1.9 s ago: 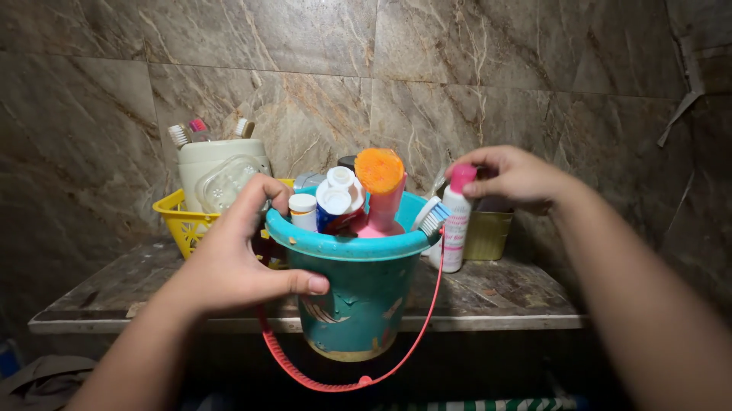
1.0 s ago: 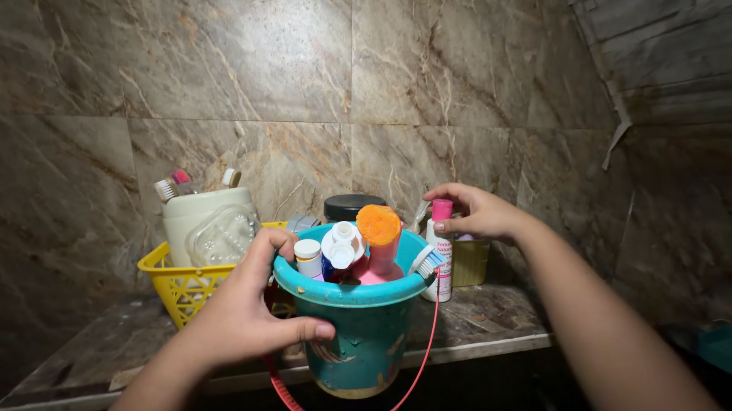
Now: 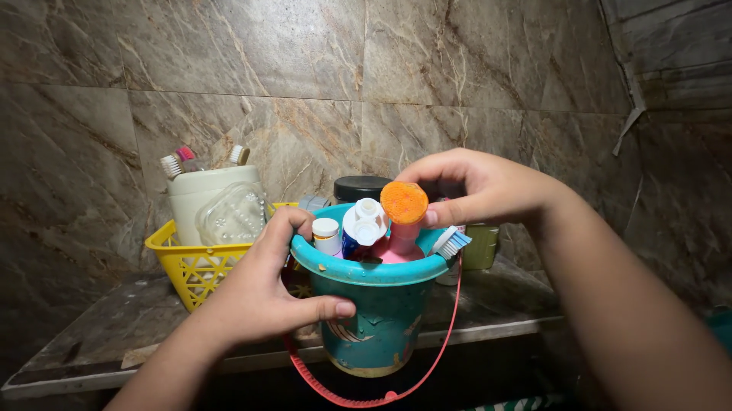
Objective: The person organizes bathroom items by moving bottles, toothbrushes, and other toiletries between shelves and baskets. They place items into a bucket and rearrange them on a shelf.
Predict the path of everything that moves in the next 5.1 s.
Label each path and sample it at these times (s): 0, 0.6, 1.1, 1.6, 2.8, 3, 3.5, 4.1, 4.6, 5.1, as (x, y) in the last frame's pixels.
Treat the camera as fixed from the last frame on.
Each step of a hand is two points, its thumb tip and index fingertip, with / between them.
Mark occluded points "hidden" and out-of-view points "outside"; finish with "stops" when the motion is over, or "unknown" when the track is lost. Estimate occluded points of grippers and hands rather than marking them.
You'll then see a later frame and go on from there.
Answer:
teal bucket with red handle: (372, 297) (371, 295) (373, 301) (368, 298) (361, 303) (359, 306) (356, 310) (363, 313) stops
pink pump bottle with orange brush head: (399, 249) (409, 219) (441, 163) (518, 177) (471, 242) (470, 243) (472, 273) stops
purple bottle with white cap: (328, 247) (330, 243) (333, 248) (329, 248) (321, 254) (320, 255) (314, 260) (321, 261) (322, 263) (333, 265)
pink and white toothbrush with blue bristles: (441, 250) (443, 241) (445, 241) (438, 242) (433, 245) (429, 247) (424, 251) (433, 257) (410, 256) (392, 250)
Colgate toothpaste tube: (363, 242) (363, 233) (366, 240) (373, 247) (360, 252) (359, 253) (351, 257) (361, 261) (365, 252) (360, 242)
left hand: (347, 314)/(315, 232) (349, 311)/(316, 201) (351, 312)/(341, 209) (344, 309)/(335, 211) (333, 318)/(323, 223) (332, 319)/(324, 225) (322, 325)/(326, 222) (331, 330)/(329, 210) (332, 331)/(332, 218) (330, 332)/(332, 220)
right hand: (427, 225)/(389, 200) (435, 176)/(407, 160) (475, 84)/(460, 79) (538, 119)/(519, 106) (476, 215)/(456, 180) (475, 201)/(459, 168) (440, 222)/(404, 193) (443, 234)/(378, 201) (384, 256)/(349, 235) (374, 170)/(351, 184)

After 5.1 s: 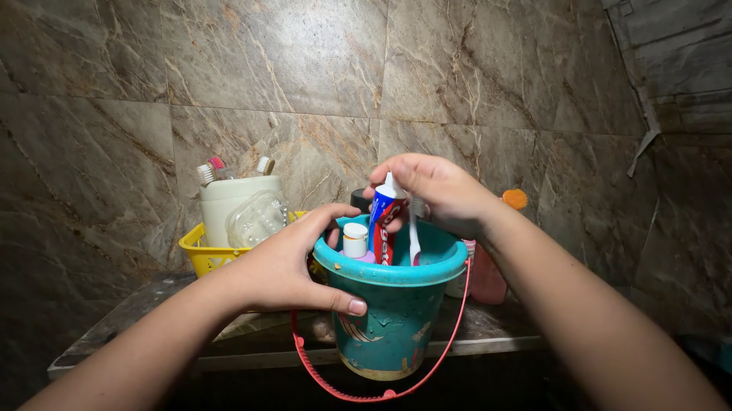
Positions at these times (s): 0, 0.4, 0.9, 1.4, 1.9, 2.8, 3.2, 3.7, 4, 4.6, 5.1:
purple bottle with white cap: (358, 253) (358, 253) (352, 255) (362, 252) (364, 248) (356, 251) (370, 253) (410, 200) (491, 162) (487, 248) (475, 259)
pink and white toothbrush with blue bristles: (414, 242) (423, 241) (395, 252) (360, 248) (364, 247) (373, 255) (366, 252) (361, 249) (348, 249) (337, 243) (343, 242)
Colgate toothpaste tube: (383, 234) (394, 236) (388, 235) (392, 229) (387, 227) (362, 217) (365, 218) (363, 219) (357, 228) (350, 224) (354, 220)
left hand: (355, 314)/(357, 212) (356, 315)/(360, 215) (358, 318)/(364, 220) (364, 315)/(369, 222) (367, 314)/(360, 211) (365, 317)/(346, 201) (367, 319)/(354, 205) (362, 315)/(352, 206) (353, 315)/(343, 206) (344, 308)/(333, 201) (349, 307)/(338, 198)
right hand: (399, 167)/(376, 179) (401, 167)/(394, 187) (411, 178)/(386, 164) (396, 178)/(386, 161) (383, 185)/(376, 164) (389, 238)/(352, 229) (383, 262)/(363, 239) (441, 152)/(425, 131) (517, 105)/(500, 87) (491, 212)/(487, 199) (460, 226)/(484, 210)

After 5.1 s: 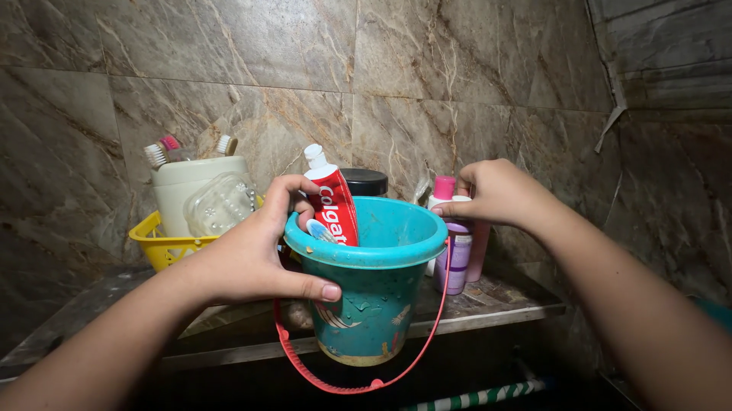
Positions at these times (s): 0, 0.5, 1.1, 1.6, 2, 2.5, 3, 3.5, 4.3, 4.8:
teal bucket with red handle: (363, 285) (367, 288) (371, 290) (380, 299) (379, 298) (385, 299) (386, 293) (382, 301) stops
purple bottle with white cap: (455, 249) (456, 250) (457, 279) stops
pink and white toothbrush with blue bristles: (323, 234) (325, 238) (331, 243) (335, 252) (355, 238) (365, 229) (347, 180) (301, 110) (204, 141) (203, 174)
Colgate toothpaste tube: (334, 211) (336, 214) (341, 217) (338, 216) (343, 218) (353, 226) (353, 221) (352, 231) stops
left hand: (330, 300)/(318, 189) (332, 300)/(321, 189) (337, 300)/(318, 213) (346, 305)/(329, 215) (345, 305)/(326, 216) (348, 311)/(321, 252) (352, 303)/(323, 249) (347, 314)/(322, 257) (351, 316)/(329, 259) (352, 317)/(334, 257)
right hand: (441, 216)/(464, 200) (449, 215)/(458, 198) (393, 163)/(394, 145) (361, 262)/(310, 234) (368, 249)/(356, 245) (377, 197)/(370, 196) (377, 132)/(365, 126) (333, 75)/(322, 25) (247, 101)/(242, 80) (241, 151)/(230, 130)

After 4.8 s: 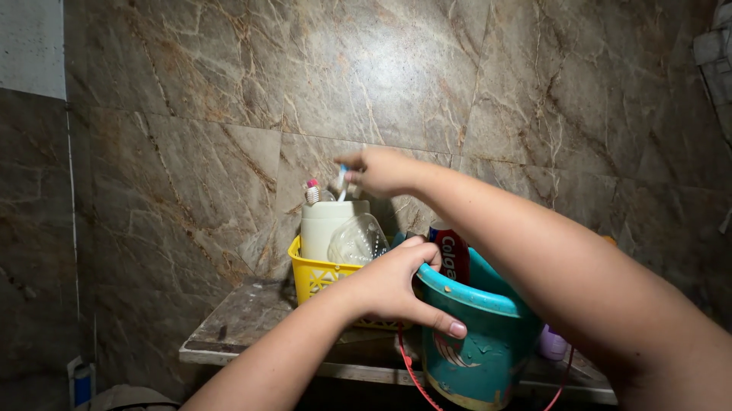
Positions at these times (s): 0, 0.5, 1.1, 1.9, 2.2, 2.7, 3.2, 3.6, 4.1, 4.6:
teal bucket with red handle: (478, 331) (484, 336) (494, 330) (498, 344) (437, 359) (352, 401) (328, 396) (322, 400) (348, 370) (437, 314)
pink and white toothbrush with blue bristles: (342, 194) (363, 191) stops
Colgate toothpaste tube: (450, 257) (453, 262) (477, 255) (609, 207) hidden (415, 110) (377, 121) (354, 163) (365, 166) (365, 166)
left hand: (451, 339)/(430, 280) (450, 343)/(431, 283) (446, 337)/(424, 277) (417, 377)/(396, 300) outside/(340, 322) outside/(250, 395) outside/(221, 385) outside/(219, 385) (269, 406)/(261, 316) (355, 296)/(347, 235)
right hand: (346, 178)/(337, 160) (372, 181)/(365, 162) (443, 235)/(426, 207) (495, 137)/(480, 105) (476, 91)/(460, 58) (397, 74)/(414, 47) (364, 83)/(362, 50) (347, 125)/(342, 106) (363, 147)/(373, 98) (580, 212)/(448, 193)

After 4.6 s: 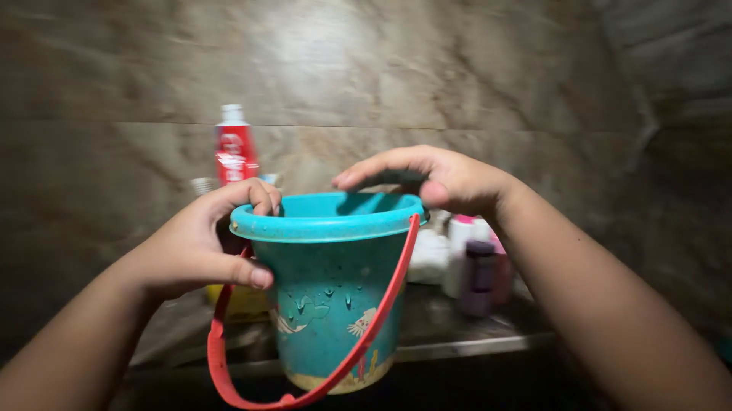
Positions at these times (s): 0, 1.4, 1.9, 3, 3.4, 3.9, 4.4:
teal bucket with red handle: (333, 291) outside outside outside outside stops
left hand: (268, 283)/(260, 228) (714, 251)/(680, 221) outside/(706, 242) (689, 248)/(680, 247) (713, 251)/(702, 244) (599, 255)/(603, 253) (455, 263)/(464, 255)
right hand: (432, 196)/(350, 184) outside outside outside outside (661, 295)/(615, 245) (582, 290)/(546, 236)

